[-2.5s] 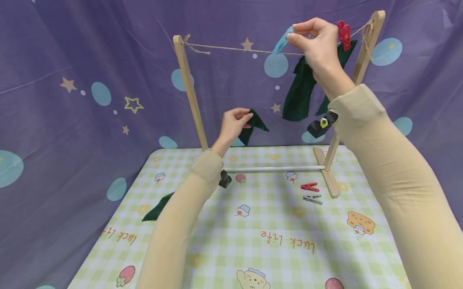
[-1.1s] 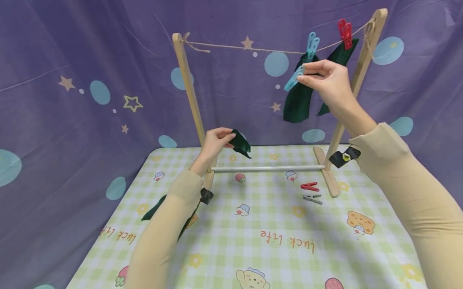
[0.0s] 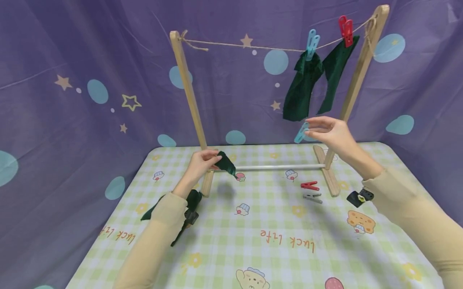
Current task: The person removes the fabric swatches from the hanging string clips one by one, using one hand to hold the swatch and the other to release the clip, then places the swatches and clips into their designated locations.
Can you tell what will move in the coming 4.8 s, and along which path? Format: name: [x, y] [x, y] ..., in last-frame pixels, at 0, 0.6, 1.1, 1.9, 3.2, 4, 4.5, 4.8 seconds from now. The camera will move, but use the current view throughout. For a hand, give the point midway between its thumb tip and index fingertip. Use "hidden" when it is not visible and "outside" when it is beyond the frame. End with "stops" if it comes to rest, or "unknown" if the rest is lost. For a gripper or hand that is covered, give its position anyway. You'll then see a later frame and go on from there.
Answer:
narrow dark green fabric swatch: [225, 163] [222, 175] [216, 185] [210, 198] [208, 204] [207, 211] stops
light blue clothespin: [302, 132] [304, 152] [305, 167] [307, 182] [309, 202] [311, 208] stops
left hand: [215, 155] [211, 168] [206, 178] [197, 197] [188, 218] [186, 228] stops
right hand: [300, 127] [302, 149] [303, 165] [307, 180] [311, 200] [314, 207] stops

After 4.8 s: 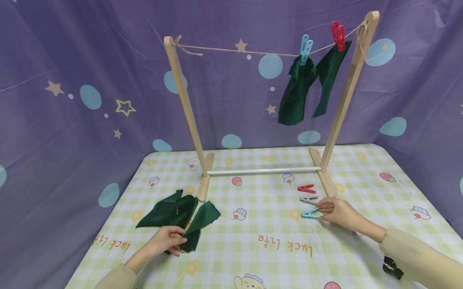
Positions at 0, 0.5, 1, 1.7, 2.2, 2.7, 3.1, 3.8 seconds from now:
left hand: [182, 237] [184, 221] [193, 200] [213, 167] [231, 148] [247, 125] [259, 115] [271, 110]
right hand: [313, 211] [312, 197] [313, 174] [315, 141] [316, 117] [315, 89] [315, 67] [312, 44]

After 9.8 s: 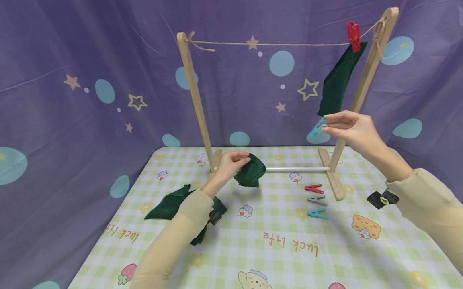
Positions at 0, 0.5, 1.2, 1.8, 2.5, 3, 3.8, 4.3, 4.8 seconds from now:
wide dark green fabric swatch: [250, 171] [247, 178] [240, 187] [234, 201] [229, 211] [229, 216] [228, 219] stops
light blue clothespin: [318, 128] [318, 147] [315, 174] [315, 190] [315, 206] [316, 213] [318, 220] [320, 222] [321, 225]
left hand: [244, 157] [239, 164] [232, 175] [227, 190] [220, 206] [215, 216] [213, 223] [212, 227] [213, 228]
right hand: [318, 124] [317, 142] [316, 171] [318, 186] [318, 203] [318, 211] [320, 216] [322, 220] [323, 224]

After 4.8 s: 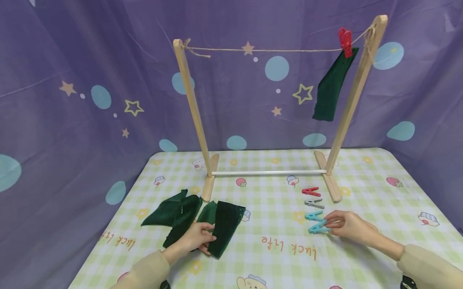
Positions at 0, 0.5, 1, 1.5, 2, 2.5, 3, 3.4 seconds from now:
left hand: [211, 233] [208, 224] [219, 197] [236, 180] [253, 163] [270, 146] [284, 129] [295, 120]
right hand: [321, 226] [325, 211] [332, 178] [342, 150] [348, 127] [352, 101] [351, 76] [355, 55]

